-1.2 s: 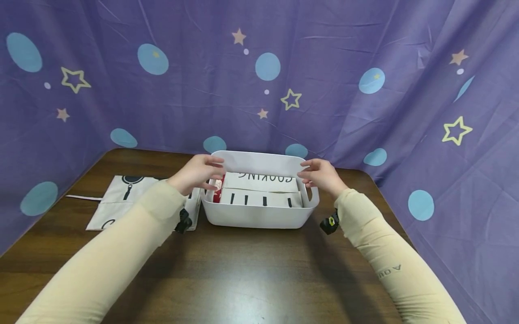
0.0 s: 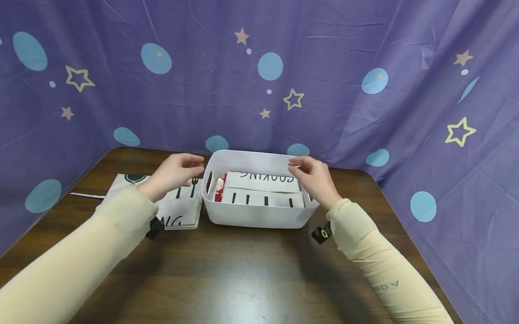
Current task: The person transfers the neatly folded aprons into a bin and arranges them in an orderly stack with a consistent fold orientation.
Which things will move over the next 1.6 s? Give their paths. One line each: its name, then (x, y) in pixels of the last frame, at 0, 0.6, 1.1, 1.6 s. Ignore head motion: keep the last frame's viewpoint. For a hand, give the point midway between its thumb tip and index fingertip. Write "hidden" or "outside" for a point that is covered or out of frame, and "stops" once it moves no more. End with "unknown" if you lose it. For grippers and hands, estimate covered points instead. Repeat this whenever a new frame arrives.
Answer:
left hand: (198, 164) (173, 176) (156, 180) (141, 185)
right hand: (283, 164) (267, 171) (251, 180) (235, 189)

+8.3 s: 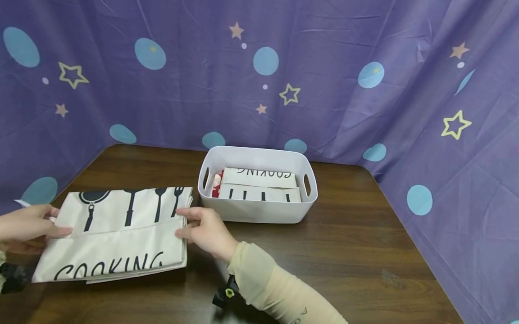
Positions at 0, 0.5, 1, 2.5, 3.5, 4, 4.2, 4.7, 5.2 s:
folded white apron with black COOKING and utensil print: hidden (123, 216) (142, 201) (201, 182) (219, 173) (232, 167) (237, 165) (247, 161) (255, 160)

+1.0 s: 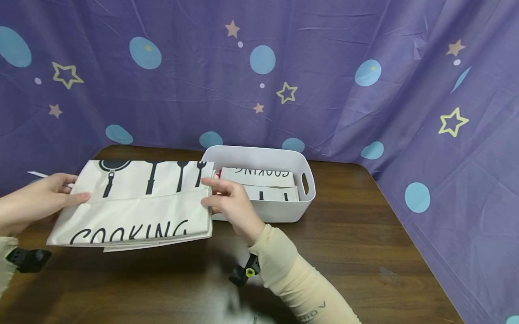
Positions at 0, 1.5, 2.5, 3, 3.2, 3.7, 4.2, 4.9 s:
folded white apron with black COOKING and utensil print: (139, 202) (198, 182) (217, 173) (229, 166) (235, 164) (244, 160) (252, 160) (258, 164)
left hand: (86, 189) (144, 170) (163, 156) (179, 155) (185, 154) (196, 150) (204, 148) (213, 153)
right hand: (195, 191) (251, 172) (267, 168) (277, 161) (281, 158) (288, 155) (295, 155) (297, 161)

